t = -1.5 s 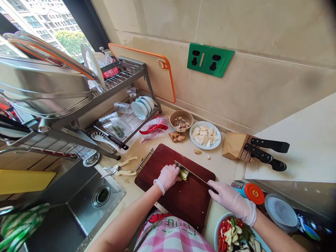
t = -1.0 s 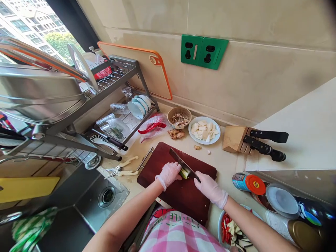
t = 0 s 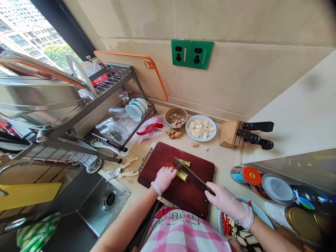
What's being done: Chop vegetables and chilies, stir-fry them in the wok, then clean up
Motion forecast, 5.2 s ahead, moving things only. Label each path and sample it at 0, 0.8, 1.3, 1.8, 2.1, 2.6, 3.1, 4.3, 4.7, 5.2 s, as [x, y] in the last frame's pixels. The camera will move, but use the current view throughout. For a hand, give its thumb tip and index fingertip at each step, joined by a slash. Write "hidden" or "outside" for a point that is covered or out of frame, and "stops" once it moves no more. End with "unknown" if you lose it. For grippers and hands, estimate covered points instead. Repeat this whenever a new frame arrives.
steel cleaver with black handle: [192, 176] [196, 188] [197, 184] [196, 183] [196, 183] [196, 182] [199, 180] [187, 184] [191, 188] [194, 188]
green chili pepper: [182, 176] [171, 174] [173, 172] [174, 172] [173, 174] [176, 170] [179, 166] [176, 168] [177, 172] [178, 167]
left hand: [172, 173]/[174, 173] [167, 172]/[166, 173] [172, 175]/[169, 172] [174, 173]/[171, 170] [173, 174]/[169, 171] [174, 169]/[173, 167] [175, 164]/[176, 164] [171, 165]/[172, 164] [170, 170]/[170, 169] [175, 171]/[174, 168]
right hand: [207, 191]/[208, 195] [213, 204]/[212, 207] [210, 200]/[211, 203] [210, 197]/[210, 199] [205, 195]/[206, 195] [205, 192]/[206, 194] [208, 190]/[207, 192] [201, 199]/[199, 200] [204, 203]/[201, 203] [205, 205]/[202, 205]

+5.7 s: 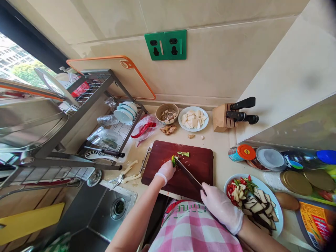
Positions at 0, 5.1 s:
steel cleaver with black handle: [191, 176] [152, 173]
green chili pepper: [174, 161] [134, 170]
long red chili pepper: [143, 129] [156, 146]
left hand: [174, 168]/[174, 165] [130, 204]/[125, 191]
right hand: [203, 189]/[201, 191] [143, 149]/[146, 151]

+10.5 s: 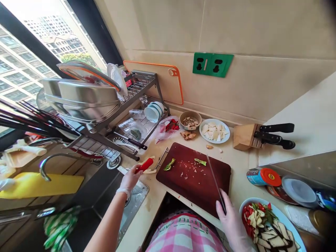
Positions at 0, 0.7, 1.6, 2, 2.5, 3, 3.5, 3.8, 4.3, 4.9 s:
steel cleaver with black handle: [216, 183] hidden [210, 181] [208, 172] [206, 181] [216, 178] [228, 192] [225, 192] [226, 190] [224, 186]
long red chili pepper: [145, 165] [208, 182] [206, 176] [201, 176] [198, 180] [203, 181] stops
left hand: [140, 171]/[140, 169] [193, 184]/[196, 178] [195, 186]/[196, 184] [194, 187]/[196, 180] [193, 186]/[194, 184] [192, 182]/[190, 178] [213, 181]/[214, 178] [211, 181]/[214, 180] [211, 182]/[211, 180] [210, 179]/[210, 182]

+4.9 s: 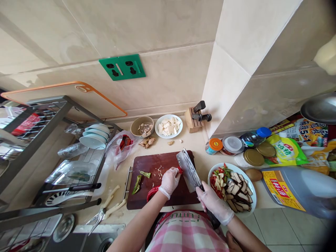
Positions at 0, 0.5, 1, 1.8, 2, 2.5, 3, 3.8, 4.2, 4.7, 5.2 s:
steel cleaver with black handle: [191, 172] [184, 167] [186, 166] [179, 166] [180, 163] [180, 165] [179, 167] [178, 163] [181, 168] stops
right hand: [195, 187]/[197, 189] [187, 180]/[188, 177] [196, 181]/[195, 179] [190, 179]/[189, 177] [189, 177]/[189, 177] [188, 179]/[189, 178] [189, 181]/[190, 181] [188, 180]/[188, 179] [190, 183]/[191, 184] stops

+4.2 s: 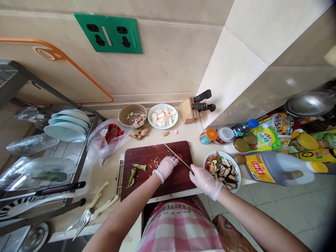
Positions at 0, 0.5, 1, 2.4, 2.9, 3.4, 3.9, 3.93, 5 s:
steel cleaver with black handle: [179, 158] [178, 157] [178, 156] [176, 159] [181, 162] [187, 166] [183, 167] [182, 167] [187, 163]
long red chili pepper: hidden hidden hidden [163, 168] [172, 168] [175, 169] [169, 165] [169, 165] [173, 164]
left hand: [175, 163]/[179, 160] [174, 165]/[176, 163] [176, 164]/[175, 162] [162, 177]/[163, 169] [172, 172]/[170, 169] [173, 171]/[174, 166] [171, 169]/[168, 166] [171, 169]/[168, 167] [172, 170]/[170, 165]
right hand: [189, 171]/[189, 172] [189, 170]/[189, 171] [191, 169]/[191, 170] [185, 174]/[185, 175] [190, 177]/[190, 180] [192, 182]/[193, 186] [190, 183]/[187, 183] [189, 183]/[186, 183] [193, 179]/[190, 179]

